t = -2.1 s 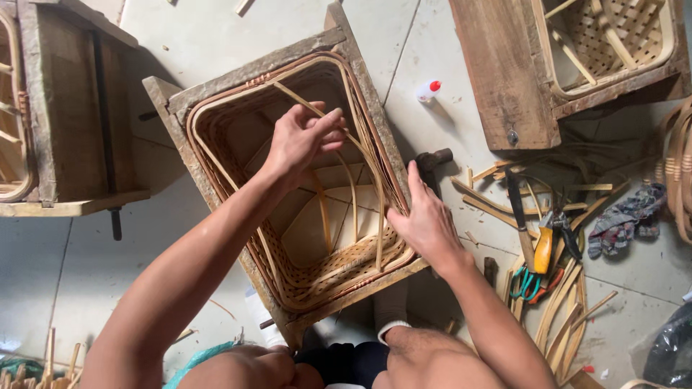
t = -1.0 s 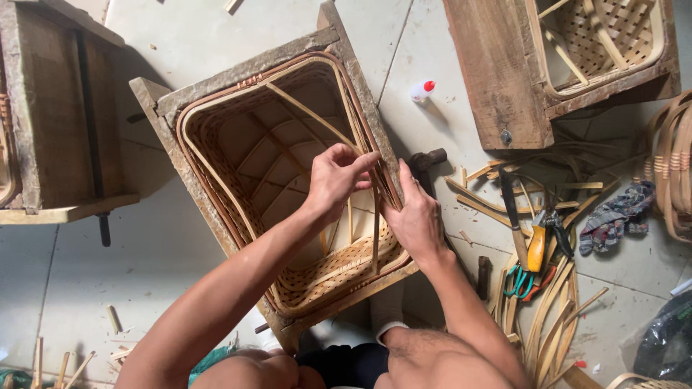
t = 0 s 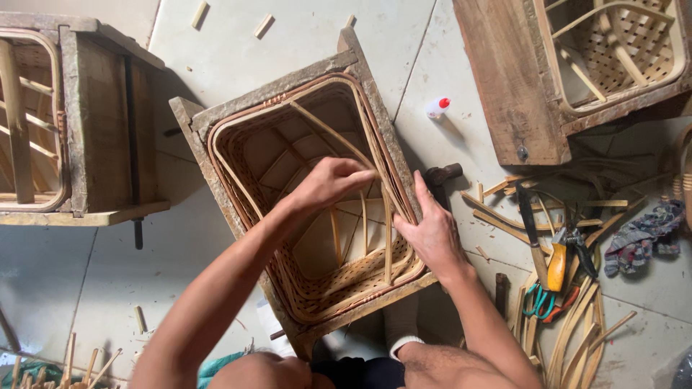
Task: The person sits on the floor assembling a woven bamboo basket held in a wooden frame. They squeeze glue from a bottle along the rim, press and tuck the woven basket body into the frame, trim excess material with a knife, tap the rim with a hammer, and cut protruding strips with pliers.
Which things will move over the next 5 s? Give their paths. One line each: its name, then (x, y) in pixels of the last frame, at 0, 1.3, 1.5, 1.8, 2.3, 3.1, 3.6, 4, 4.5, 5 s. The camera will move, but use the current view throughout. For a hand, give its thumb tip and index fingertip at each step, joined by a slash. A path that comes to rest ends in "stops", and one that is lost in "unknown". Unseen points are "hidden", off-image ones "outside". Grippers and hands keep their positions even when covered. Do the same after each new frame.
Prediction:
wooden frame holding a woven bamboo basket: (316, 199) (313, 212) (310, 216) (326, 217) (335, 220) (334, 223) (335, 220) (328, 217) (313, 217) (275, 233)
dark metal hammer: (440, 186) (452, 188) (502, 187) (484, 240) (275, 271) (284, 260) (262, 254) (302, 188) (359, 158) (485, 292)
left hand: (368, 178)/(366, 180) (210, 185)/(186, 185) (208, 201)/(183, 203) (225, 226)/(200, 228) (231, 224)/(197, 214) (230, 220)/(202, 202) (227, 225)/(207, 212) (241, 194)/(214, 180) (235, 202)/(210, 194) (196, 203)/(156, 181)
right hand: (396, 219)/(421, 170) (447, 194)/(462, 192) (495, 197)/(503, 197) (491, 226)/(459, 234) (286, 242)/(253, 253) (294, 229)/(269, 243) (273, 226)/(245, 242) (298, 187)/(293, 194) (363, 174)/(371, 179) (480, 305)/(494, 293)

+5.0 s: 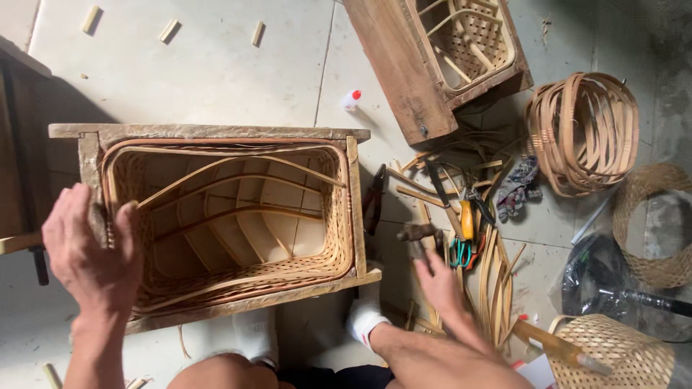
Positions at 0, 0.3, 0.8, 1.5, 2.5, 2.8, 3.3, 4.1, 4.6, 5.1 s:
wooden frame holding a woven bamboo basket: (225, 225) (235, 217) (265, 209) (270, 206) (272, 202) (270, 202) (268, 201) (268, 205) (241, 228) (228, 239)
dark metal hammer: (419, 251) (409, 241) (389, 225) stops
red-handled pliers: (374, 200) (374, 200) (371, 177) (223, 168) (28, 145) (54, 153) outside (75, 159) (309, 206) (341, 180)
left hand: (132, 206)/(81, 185) (139, 181)/(80, 156) (146, 154)/(100, 133) (161, 150)/(131, 146) (178, 150)/(145, 140) (177, 155)/(142, 141) (176, 154)/(136, 134) (172, 158)/(136, 143) (206, 166)/(219, 133) (319, 148)/(329, 114)
right hand: (419, 263)/(426, 251) (401, 256)/(407, 245) (360, 200)/(385, 170) (328, 212)/(310, 203) (237, 178)/(241, 180) (240, 185)/(243, 178) (229, 170)/(243, 168) (227, 186)/(224, 191) (345, 254)/(330, 238) (349, 221)/(335, 212)

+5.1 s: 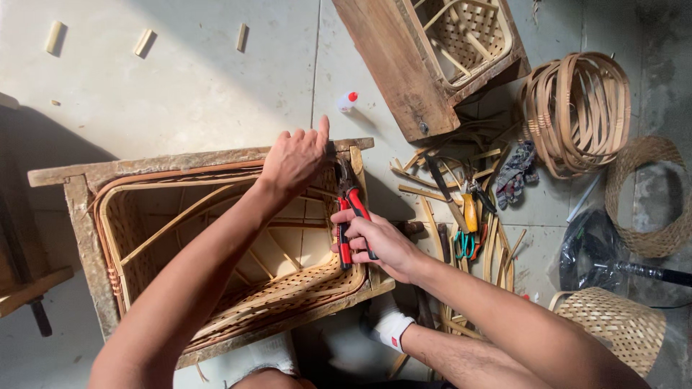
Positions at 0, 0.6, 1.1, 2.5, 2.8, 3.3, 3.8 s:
wooden frame holding a woven bamboo basket: (227, 254) (231, 250) (223, 252) (223, 237) (232, 235) (237, 234) (229, 236)
red-handled pliers: (350, 210) (354, 207) (347, 205) (403, 252) (381, 254) (371, 261) (444, 238)
left hand: (313, 152)/(320, 116) (308, 149)/(317, 111) (295, 147)/(303, 119) (344, 291)/(340, 281) (347, 288)/(344, 282) (349, 290)/(351, 284) (356, 234)/(353, 236)
right hand: (352, 230)/(336, 221) (356, 231)/(340, 223) (348, 225)/(339, 224) (443, 269)/(411, 238) (423, 259)/(391, 235) (400, 253)/(396, 231) (481, 273)/(465, 240)

